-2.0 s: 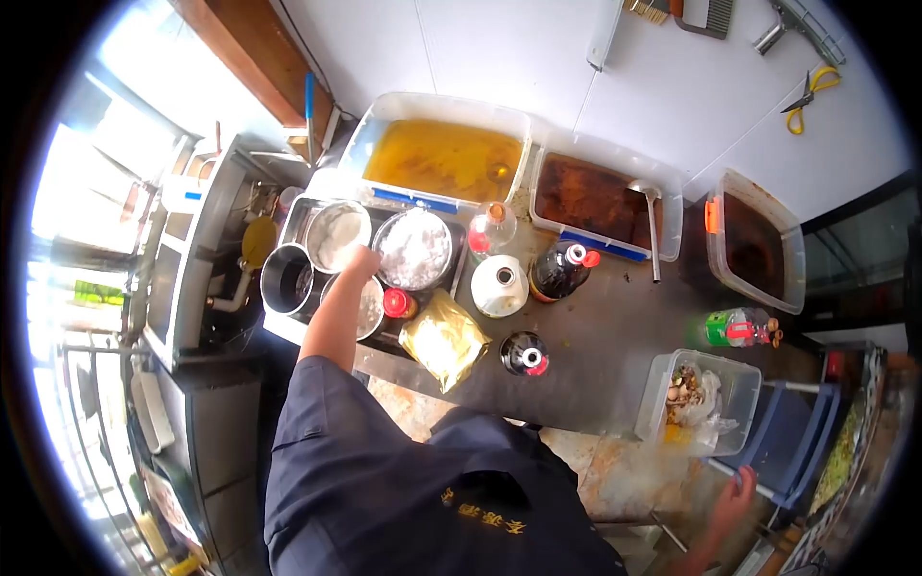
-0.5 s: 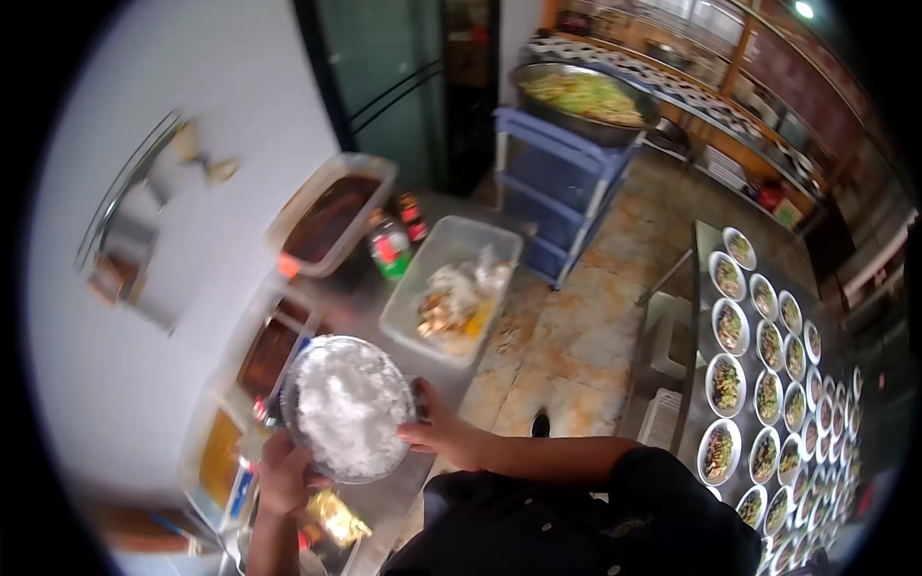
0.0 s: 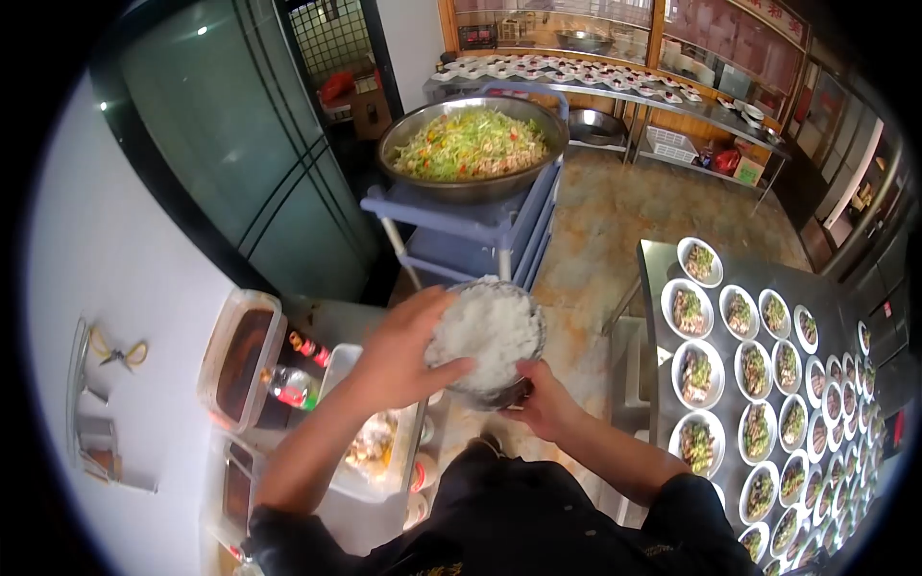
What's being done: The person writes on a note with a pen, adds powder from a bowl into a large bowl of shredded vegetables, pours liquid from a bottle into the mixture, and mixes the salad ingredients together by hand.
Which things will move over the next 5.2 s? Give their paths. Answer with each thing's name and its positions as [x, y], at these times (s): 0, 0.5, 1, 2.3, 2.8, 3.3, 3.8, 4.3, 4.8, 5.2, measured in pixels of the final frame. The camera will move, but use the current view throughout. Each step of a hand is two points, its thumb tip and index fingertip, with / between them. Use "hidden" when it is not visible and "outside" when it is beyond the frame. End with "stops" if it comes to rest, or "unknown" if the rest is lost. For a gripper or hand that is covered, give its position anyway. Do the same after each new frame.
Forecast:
metal bowl of white powder: [487, 343] [520, 132] [504, 113] [532, 122] [528, 117] [514, 114] [506, 116] [504, 119] [512, 107] [522, 107]
left hand: [467, 363]/[452, 294] [534, 131]/[536, 104] [513, 104]/[514, 92] [465, 79]/[462, 79] [468, 87]/[465, 82] [523, 110]/[522, 97] [515, 113]/[519, 104] [472, 81]/[471, 78] [477, 89]/[474, 83] [505, 103]/[515, 95]
right hand: [517, 367]/[517, 362] [543, 128]/[536, 143] [522, 105]/[515, 122] [555, 116]/[547, 138] [553, 113]/[551, 131] [534, 110]/[533, 126] [525, 109]/[529, 124] [524, 112]/[533, 133] [533, 102]/[526, 121] [539, 102]/[539, 118]

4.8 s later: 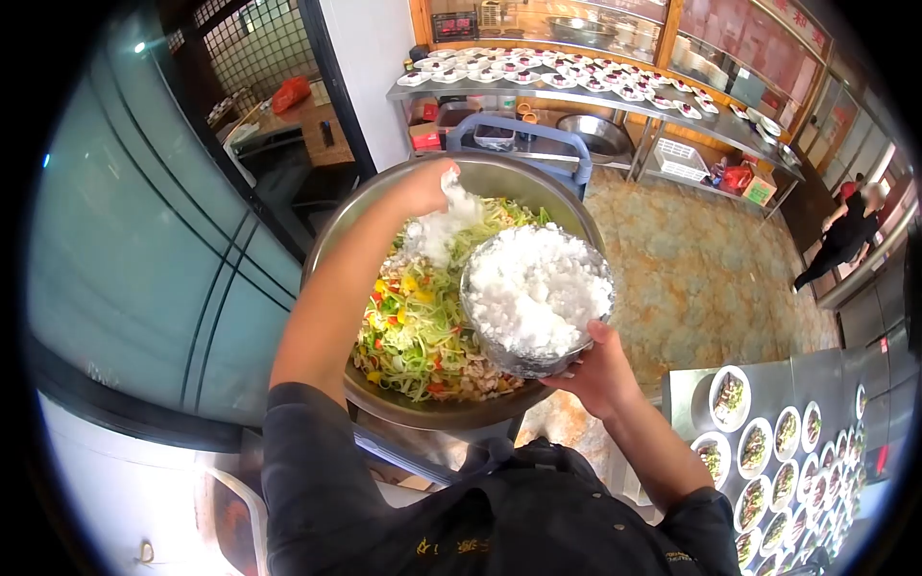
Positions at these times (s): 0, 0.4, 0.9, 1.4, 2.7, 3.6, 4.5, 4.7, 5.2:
metal bowl of white powder: [537, 298] [557, 293] [536, 293] [559, 308] [508, 302] [515, 290] [572, 300] stops
left hand: [459, 197]/[453, 178] [529, 322]/[547, 268] [531, 285]/[551, 251] [438, 176]/[421, 176] [549, 312]/[549, 289] [531, 275]/[556, 251] [453, 210]/[440, 181] [488, 234]/[473, 206] [459, 235]/[457, 210]
right hand: [590, 320]/[561, 317] [600, 310]/[584, 307] [583, 309]/[577, 304] [612, 334]/[595, 326] [565, 310]/[548, 306] [566, 304]/[537, 307] [625, 334]/[593, 322] [624, 336]/[591, 322] [629, 334]/[599, 318]

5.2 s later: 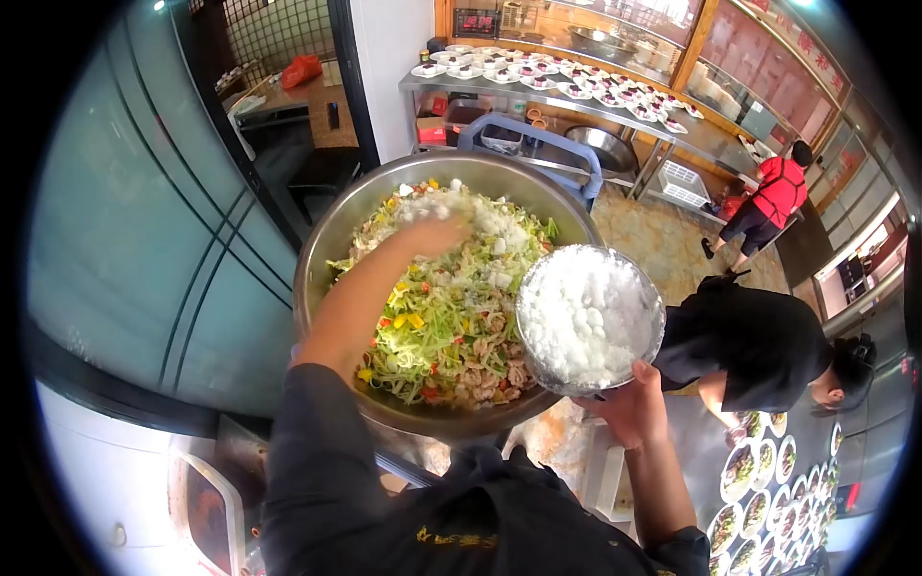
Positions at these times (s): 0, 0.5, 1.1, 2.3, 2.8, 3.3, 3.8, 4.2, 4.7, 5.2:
metal bowl of white powder: [589, 320] [562, 309] [550, 303] [571, 302] [565, 298] [608, 300] [625, 308] [563, 339] [410, 575] outside
left hand: [468, 240]/[467, 213] [582, 321]/[564, 287] [584, 315]/[587, 298] [603, 304]/[593, 279] [601, 318]/[608, 305] [485, 176]/[496, 158] [422, 184]/[424, 175] [518, 219]/[505, 215] outside unknown
right hand: [641, 364]/[608, 342] [605, 333]/[582, 323] [593, 317]/[583, 310] [610, 337]/[610, 311] [613, 319]/[614, 309] [656, 332]/[631, 316] [673, 341]/[641, 327] [625, 376]/[607, 335] outside/[433, 554] outside

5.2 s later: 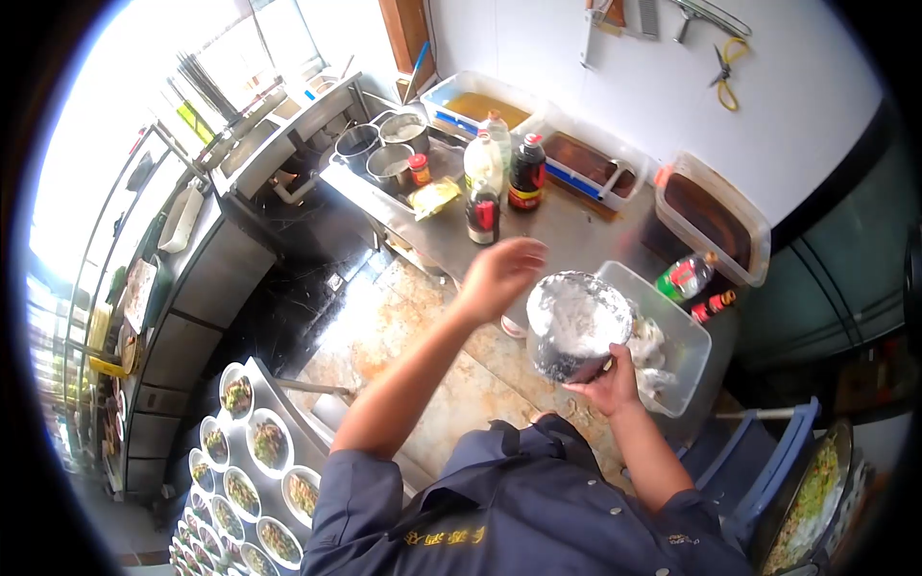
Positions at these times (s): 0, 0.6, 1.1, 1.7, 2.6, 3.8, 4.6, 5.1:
metal bowl of white powder: [578, 325] [559, 236] [559, 236] [559, 236] [559, 236] hidden hidden hidden
left hand: [533, 274]/[543, 250] [379, 156]/[376, 151] [423, 143]/[407, 139] [411, 121]/[414, 123] [770, 213]/[769, 217] [843, 500]/[847, 497] unknown
right hand: [610, 342]/[588, 331] [556, 249]/[564, 261] [444, 333]/[438, 333] [396, 335]/[403, 342] [534, 495]/[544, 491] outside unknown

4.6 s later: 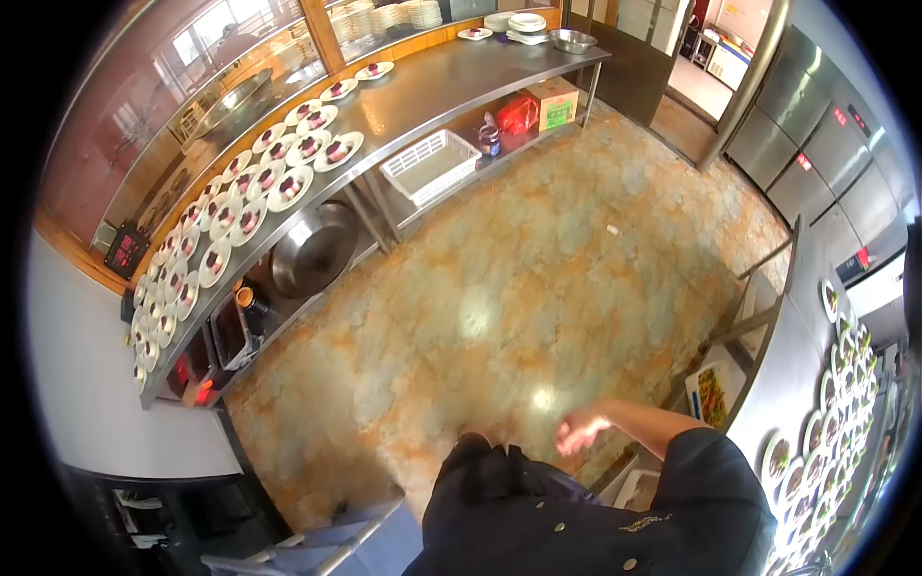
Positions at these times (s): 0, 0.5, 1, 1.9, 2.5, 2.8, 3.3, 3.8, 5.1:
cardboard box with green label: [553, 105] [553, 105] [553, 105] [553, 105] [553, 105] [554, 98] [553, 98] [560, 100] [578, 56]

